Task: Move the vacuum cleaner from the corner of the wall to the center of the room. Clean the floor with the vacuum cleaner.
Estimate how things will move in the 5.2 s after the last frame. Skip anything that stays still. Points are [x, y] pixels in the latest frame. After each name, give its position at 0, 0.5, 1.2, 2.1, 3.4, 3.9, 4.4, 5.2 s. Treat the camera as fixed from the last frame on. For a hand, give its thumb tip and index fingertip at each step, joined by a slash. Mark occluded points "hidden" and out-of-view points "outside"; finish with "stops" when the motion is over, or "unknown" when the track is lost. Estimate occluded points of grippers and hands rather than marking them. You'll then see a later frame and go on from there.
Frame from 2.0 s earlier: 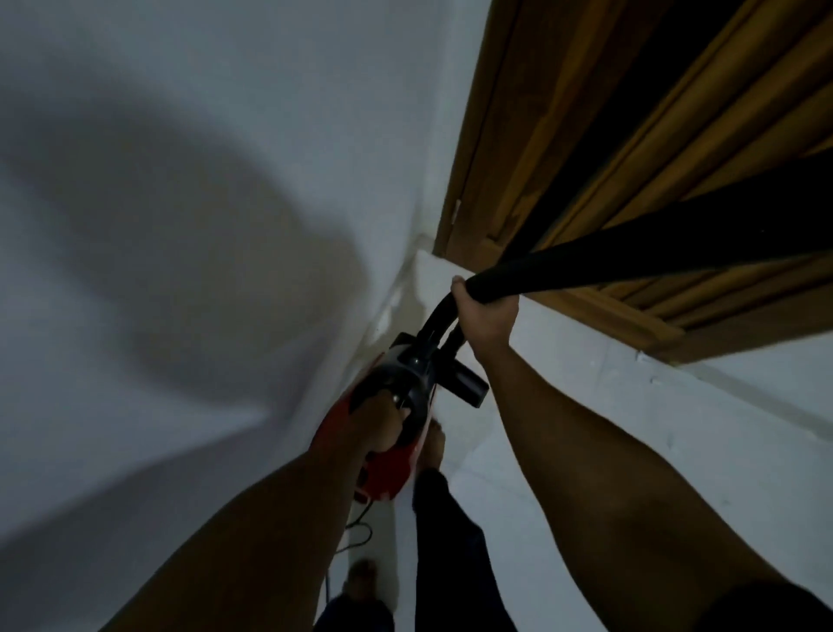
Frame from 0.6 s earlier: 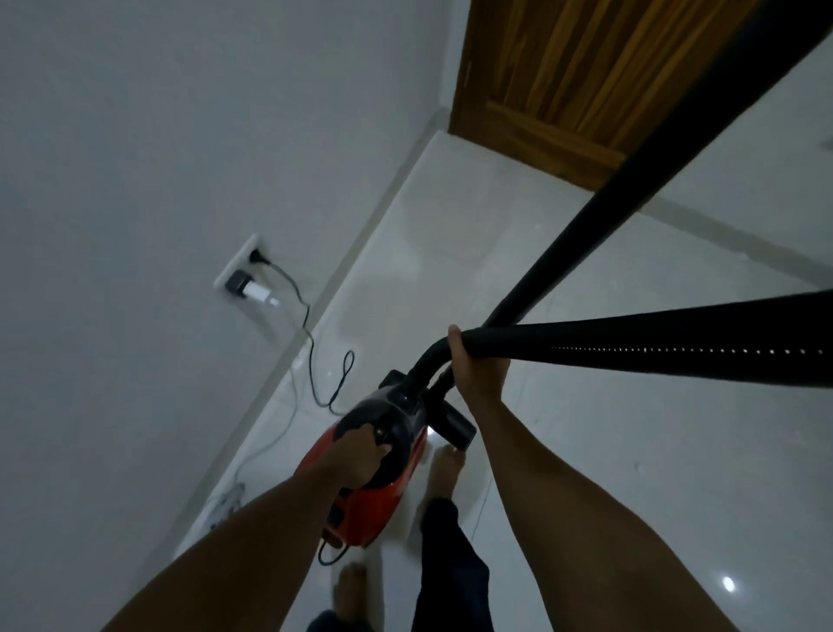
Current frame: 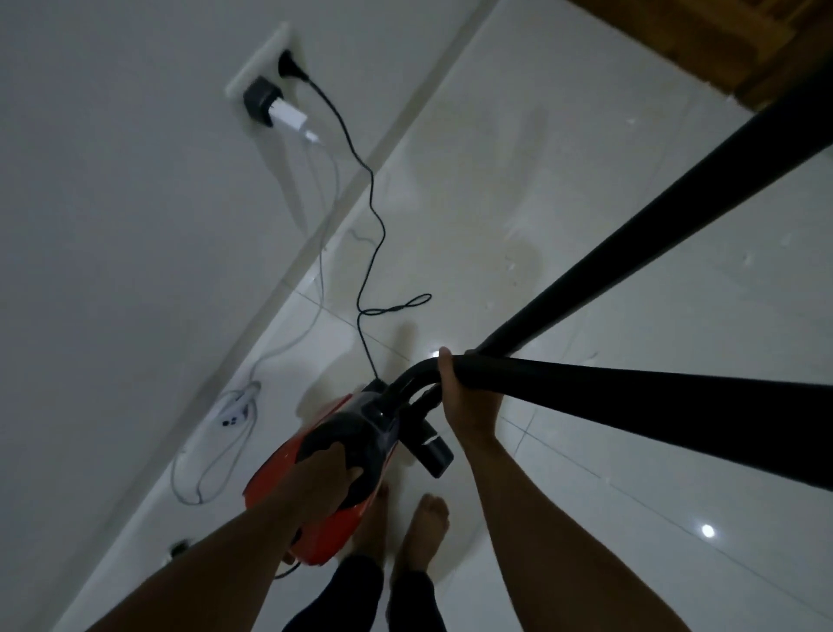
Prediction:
red and black vacuum cleaner body: [331, 469] [394, 396] [405, 409] stops
black vacuum wand with hose and floor nozzle: [508, 339] [500, 300] [503, 305] [498, 309] [593, 283] [656, 472] outside [590, 531]
left hand: [356, 461]/[343, 461] [414, 400]/[403, 394] [388, 440]/[403, 396] [383, 432]/[402, 394] [534, 400]/[532, 361] outside/[640, 620] outside outside
right hand: [435, 343]/[455, 358] [463, 301]/[477, 306] [472, 310]/[480, 312] [470, 313]/[478, 316] [566, 303]/[571, 282] [697, 493]/[648, 481] [650, 600]/[594, 584] [561, 554]/[552, 569]

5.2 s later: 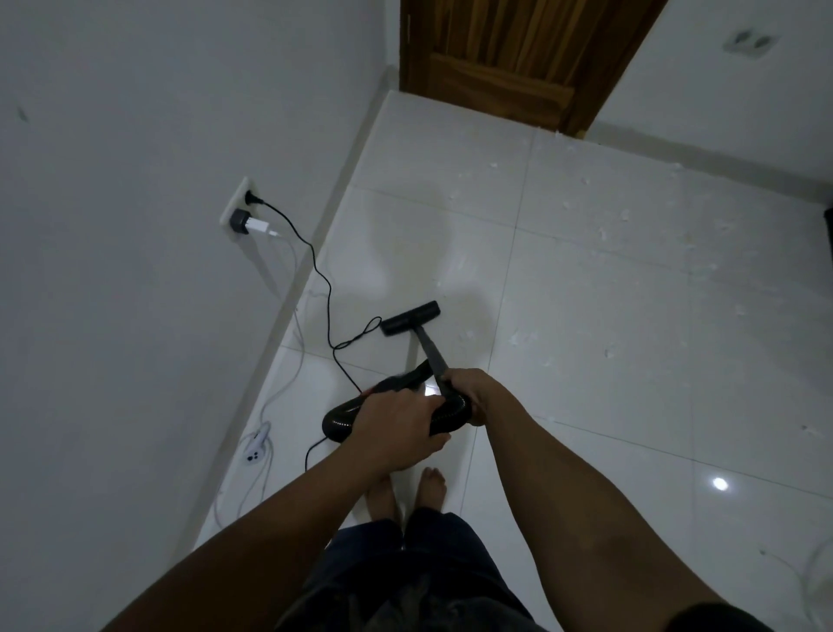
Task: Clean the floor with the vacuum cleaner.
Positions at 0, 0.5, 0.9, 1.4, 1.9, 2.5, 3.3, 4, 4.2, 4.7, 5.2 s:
black vacuum wand with hose and floor nozzle: [433, 357] [422, 345] [421, 345] [437, 340] [437, 317] [482, 241] [503, 179] [464, 110] [463, 93] [465, 65] [463, 59]
left hand: [449, 421]/[443, 395] [426, 434]/[428, 406] [425, 456]/[431, 421] [390, 457]/[403, 423] [424, 420]/[428, 385] [481, 310]/[475, 285] [510, 236]/[503, 213] [458, 155]/[458, 141] [458, 131]/[456, 119] [459, 103]/[453, 98] [458, 98]/[447, 106]
right hand: [439, 385]/[439, 396] [426, 400]/[419, 402] [421, 401]/[417, 397] [420, 401]/[425, 388] [431, 374]/[431, 360] [474, 293]/[475, 286] [500, 229]/[496, 230] [462, 159]/[459, 160] [460, 142]/[458, 145] [461, 105]/[457, 117] [457, 94]/[457, 107]

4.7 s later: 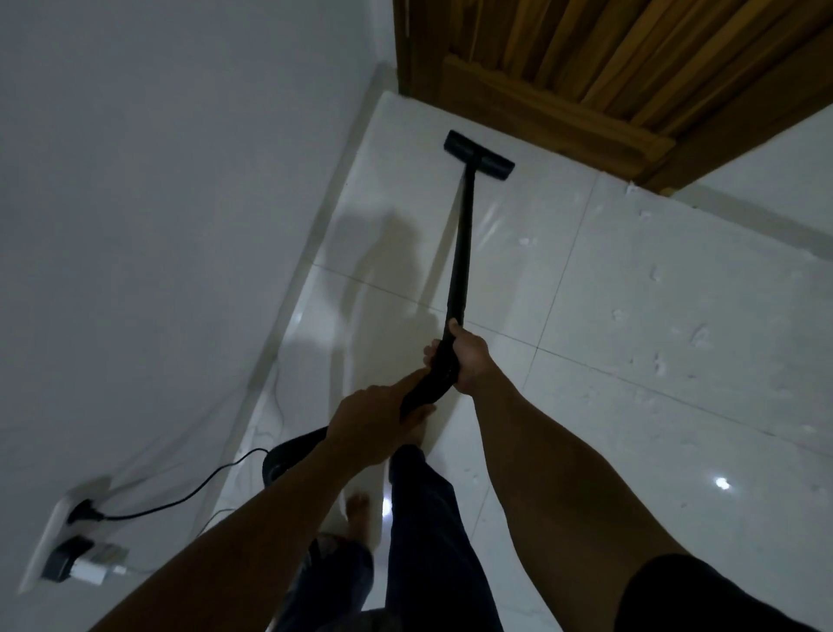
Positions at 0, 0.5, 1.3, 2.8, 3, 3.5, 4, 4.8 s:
black vacuum wand with hose and floor nozzle: [461, 258] [463, 223] [410, 396] outside outside outside outside outside
left hand: [426, 400]/[423, 359] [433, 356]/[418, 339] [355, 588]/[363, 530] outside outside outside outside outside
right hand: [446, 324]/[440, 334] [446, 283]/[449, 288] [392, 452]/[420, 418] outside outside outside outside outside

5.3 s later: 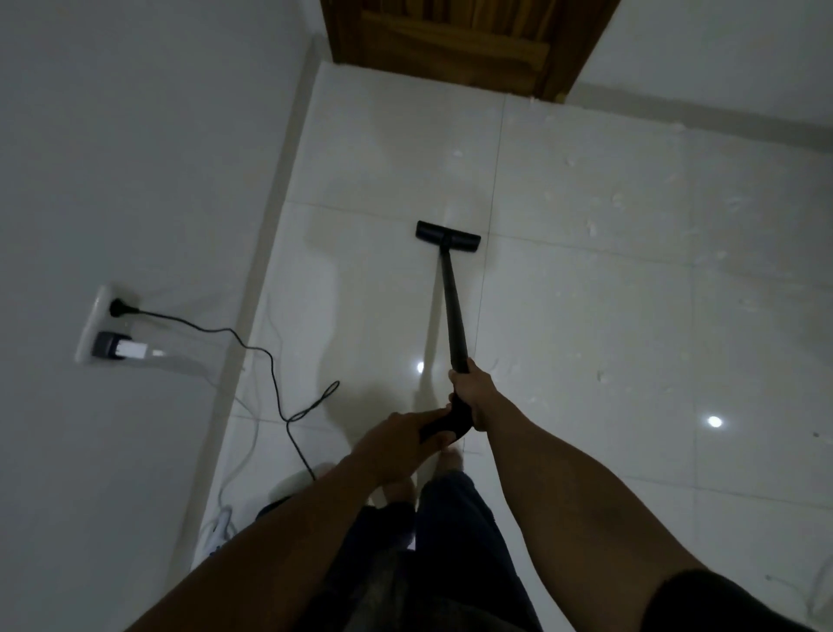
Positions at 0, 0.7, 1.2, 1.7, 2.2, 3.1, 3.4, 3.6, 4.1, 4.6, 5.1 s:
black vacuum wand with hose and floor nozzle: [454, 313] [469, 119] [474, 68] [477, 70] [482, 172] [521, 588] outside outside outside outside outside
left hand: [450, 429]/[451, 404] [467, 196]/[464, 192] [470, 132]/[462, 131] [467, 155]/[460, 149] [452, 319]/[453, 291] outside outside outside outside outside outside
right hand: [453, 373]/[454, 362] [462, 187]/[466, 183] [466, 130]/[473, 128] [468, 139]/[481, 132] [463, 259]/[484, 243] outside/[512, 598] outside outside outside outside outside

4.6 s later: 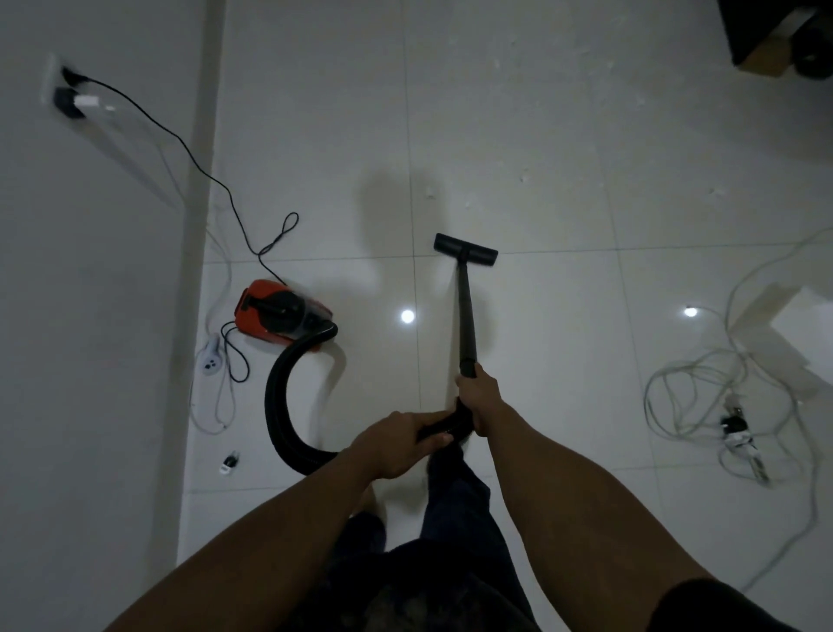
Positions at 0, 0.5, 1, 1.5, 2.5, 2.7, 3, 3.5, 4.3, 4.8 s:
black vacuum wand with hose and floor nozzle: [466, 321] [511, 255] [518, 269] [480, 261] [446, 201] [453, 179] [469, 124] [462, 37] outside outside
left hand: [450, 431]/[454, 405] [548, 353]/[540, 333] [584, 360]/[580, 339] [497, 355]/[497, 332] [453, 271]/[458, 258] [466, 251]/[469, 238] [485, 189]/[483, 188] [478, 92]/[478, 84] outside outside
right hand: [457, 377]/[461, 369] [521, 316]/[518, 307] [551, 324]/[538, 314] [490, 316]/[487, 312] [454, 256]/[454, 255] [464, 239]/[461, 238] [477, 182]/[475, 182] [468, 92]/[469, 98] outside outside

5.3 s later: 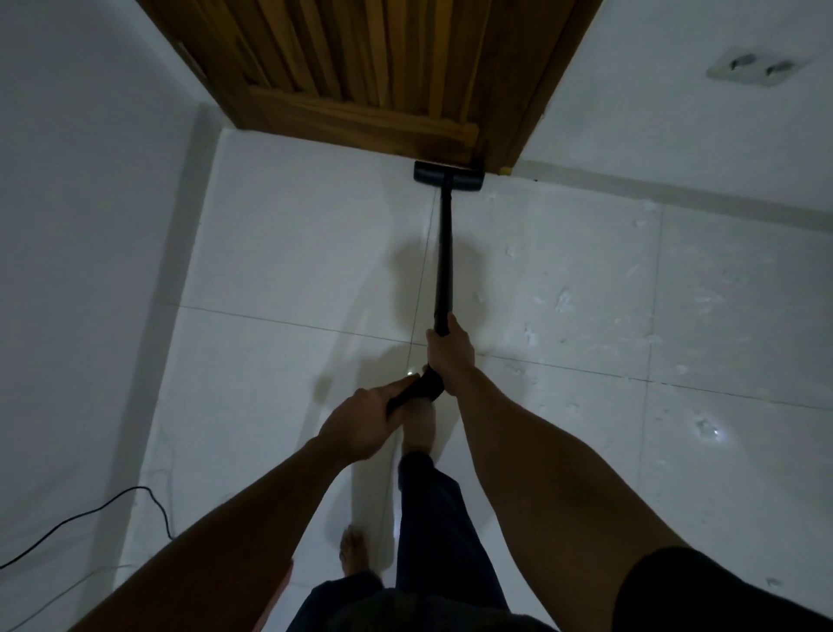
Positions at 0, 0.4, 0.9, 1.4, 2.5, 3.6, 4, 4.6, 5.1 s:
black vacuum wand with hose and floor nozzle: [444, 265] [431, 368] outside outside outside outside outside [522, 629] [541, 434]
left hand: [411, 401]/[418, 366] [385, 538]/[391, 489] outside outside outside outside outside outside [550, 628]/[545, 586]
right hand: [432, 330]/[451, 311] [416, 437]/[437, 409] outside outside outside outside outside outside [524, 512]/[539, 480]

